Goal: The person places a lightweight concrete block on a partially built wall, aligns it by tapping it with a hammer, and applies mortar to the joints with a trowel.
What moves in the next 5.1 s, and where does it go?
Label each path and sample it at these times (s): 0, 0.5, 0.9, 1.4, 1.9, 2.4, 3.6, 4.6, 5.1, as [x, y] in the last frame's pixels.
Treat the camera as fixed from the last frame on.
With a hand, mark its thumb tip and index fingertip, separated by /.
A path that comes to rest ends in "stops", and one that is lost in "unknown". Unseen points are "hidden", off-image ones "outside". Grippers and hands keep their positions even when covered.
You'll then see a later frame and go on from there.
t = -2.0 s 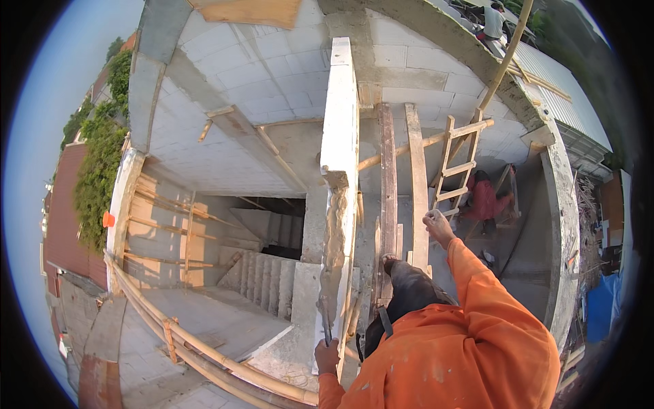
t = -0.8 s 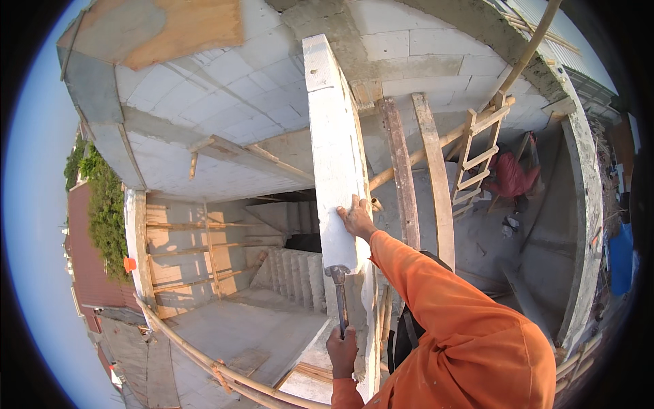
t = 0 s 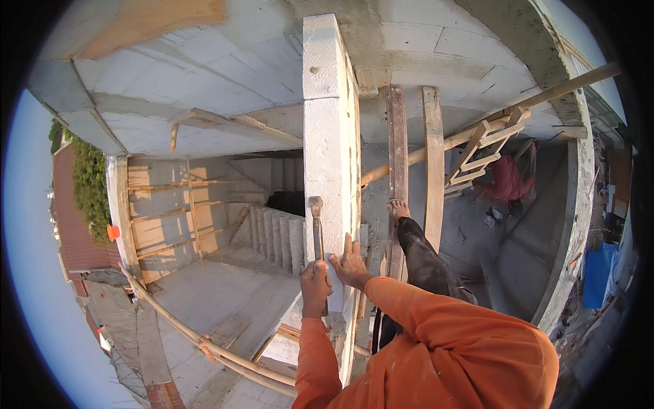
metal claw hammer: [318, 243] [354, 269] [387, 244] [350, 196] [350, 182] [349, 182] [317, 135] [292, 127] [301, 133]
left hand: [318, 264]/[326, 274] [357, 298]/[349, 297] [385, 272]/[377, 272] [351, 218]/[356, 225] [351, 204]/[358, 215] [352, 204]/[359, 215] [341, 168]/[302, 152] [310, 165]/[284, 148] [330, 161]/[299, 148]
right hand: [331, 258]/[351, 236] [399, 176]/[400, 165] [355, 80]/[367, 75] [348, 84]/[358, 81] [352, 79]/[361, 77] [347, 79]/[357, 82] [493, 266]/[492, 269] [503, 239]/[516, 245] [520, 195]/[540, 199]

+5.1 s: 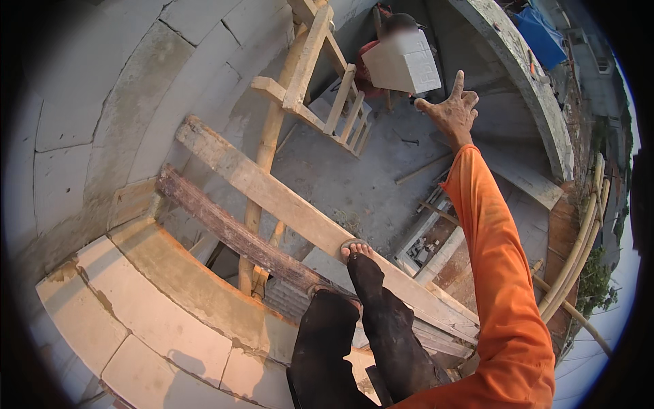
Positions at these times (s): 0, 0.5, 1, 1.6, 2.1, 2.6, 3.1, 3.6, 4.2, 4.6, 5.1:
metal claw hammer: [136, 398] [143, 405] outside stops
white lightweight concrete block: [403, 63] [387, 63] [406, 232] outside outside outside outside outside outside outside outside
left hand: outside outside outside [302, 356]/[319, 342] outside outside outside outside outside outside outside
right hand: [421, 103]/[459, 72] [388, 67]/[414, 13] [477, 263]/[513, 74] unknown

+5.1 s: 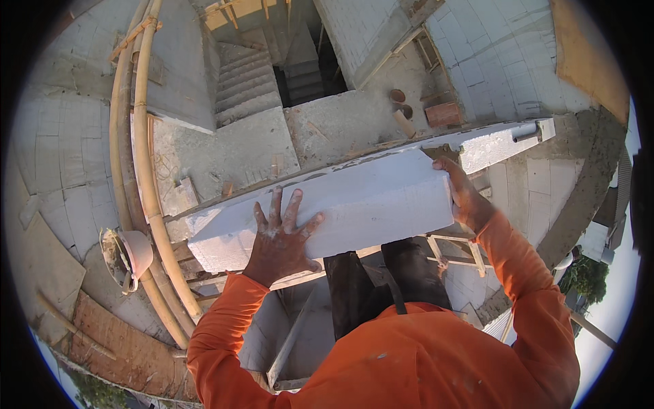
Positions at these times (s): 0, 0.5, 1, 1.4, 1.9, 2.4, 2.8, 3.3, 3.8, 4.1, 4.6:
white lightweight concrete block: [327, 213] [368, 199] [361, 180] [380, 169] [392, 168] [407, 170] [400, 169] [395, 172] [396, 174] [415, 169] [383, 180]
left hand: [318, 269]/[319, 215] [304, 237]/[318, 194] [312, 223]/[330, 178] [337, 208]/[359, 167] [348, 204]/[369, 165] [352, 204]/[375, 166] [356, 208]/[373, 164] [345, 208]/[348, 159] [342, 213]/[343, 168] [447, 144]/[444, 134] [512, 143]/[511, 134]
right hand: [433, 163]/[418, 172] [427, 160]/[408, 169] [435, 274]/[434, 271] [432, 298]/[431, 293] [440, 278]/[439, 274] [447, 186]/[450, 175] [402, 153]/[407, 135] [400, 156]/[410, 138] [398, 161]/[408, 143] [403, 163]/[402, 146] [401, 170]/[400, 154]

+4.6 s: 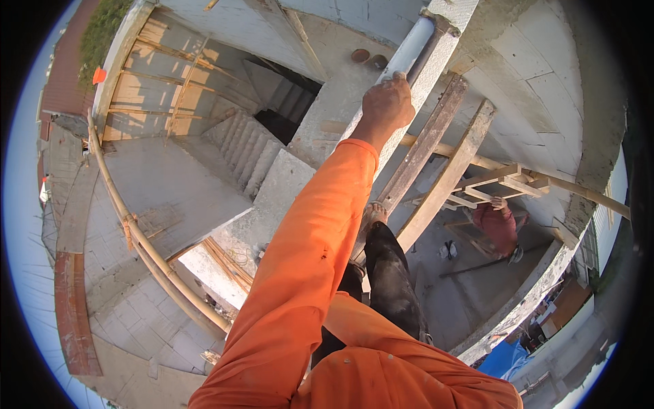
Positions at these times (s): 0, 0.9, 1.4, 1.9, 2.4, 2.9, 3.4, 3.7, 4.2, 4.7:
metal claw hammer: [422, 56] [238, 354] [267, 357] [266, 346] [266, 332] [271, 329] [279, 340] [275, 335] [254, 337] [236, 331]
white lightweight concrete block: [273, 288] [253, 318] [263, 303] [264, 293] [264, 299] [260, 309] [254, 316] [251, 316] [267, 296] [273, 284]
left hand: [402, 101]/[397, 83] [240, 358]/[246, 357] [252, 359]/[256, 358] [258, 351]/[260, 352] [261, 342]/[262, 343] [273, 339]/[270, 340] [274, 356]/[271, 351] [278, 349]/[278, 348] [260, 346]/[262, 348] [239, 342]/[242, 341]
right hand: [270, 283]/[267, 264] [258, 308]/[241, 286] [265, 300]/[251, 282] [263, 294]/[251, 277] [260, 299]/[251, 279] [263, 309]/[254, 289] [259, 315]/[252, 296] [256, 320]/[251, 297] [271, 283]/[296, 268] [278, 273]/[307, 269]

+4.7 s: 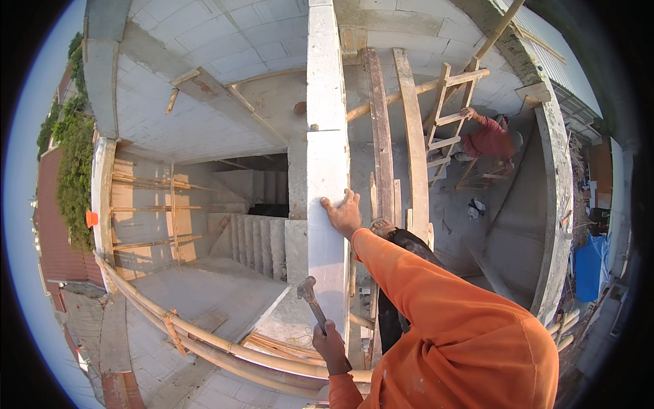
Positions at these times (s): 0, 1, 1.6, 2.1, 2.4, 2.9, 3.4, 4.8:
metal claw hammer: [319, 315] [320, 183] [315, 198] [391, 167] [354, 152] [353, 148] [353, 145] [323, 191]
white lightweight concrete block: [328, 225] [330, 208] [327, 216] [323, 209] [325, 212] [320, 214] [325, 210] [328, 206]
left hand: [328, 323]/[332, 324] [322, 195]/[322, 205] [322, 222]/[318, 231] [375, 177]/[367, 174] [348, 168]/[341, 167] [355, 159]/[352, 155] [353, 157]/[347, 152] [321, 218]/[321, 219]
right hand: [324, 201]/[348, 192] [328, 206]/[350, 192] [317, 211]/[342, 199] [309, 218]/[328, 204] [309, 218]/[332, 203] [310, 220]/[332, 203] [314, 217]/[336, 202] [327, 204]/[349, 192]

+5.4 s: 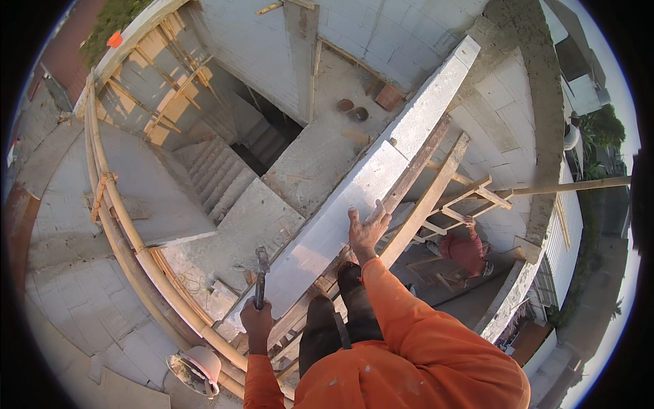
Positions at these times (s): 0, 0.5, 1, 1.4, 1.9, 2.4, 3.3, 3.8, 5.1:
metal claw hammer: [261, 284] [257, 292] [247, 305] [247, 360] [279, 341] [280, 316] [272, 308] [265, 348] [308, 352]
white lightweight concrete block: [332, 227] [321, 235] [305, 258] stops
left hand: [267, 300]/[263, 303] [268, 307]/[265, 309] [260, 322]/[256, 325] [264, 368]/[262, 371] [283, 355]/[278, 357] [282, 335]/[276, 330] [270, 326]/[266, 327] [265, 361]/[258, 361] [308, 364]/[305, 366]
right hand: [348, 211]/[376, 203] [302, 238]/[315, 213] [307, 232]/[319, 210] [307, 230]/[319, 208] [296, 244]/[310, 218] [301, 248]/[310, 229] [297, 250]/[307, 231] [291, 251]/[295, 236] [311, 248]/[318, 233]

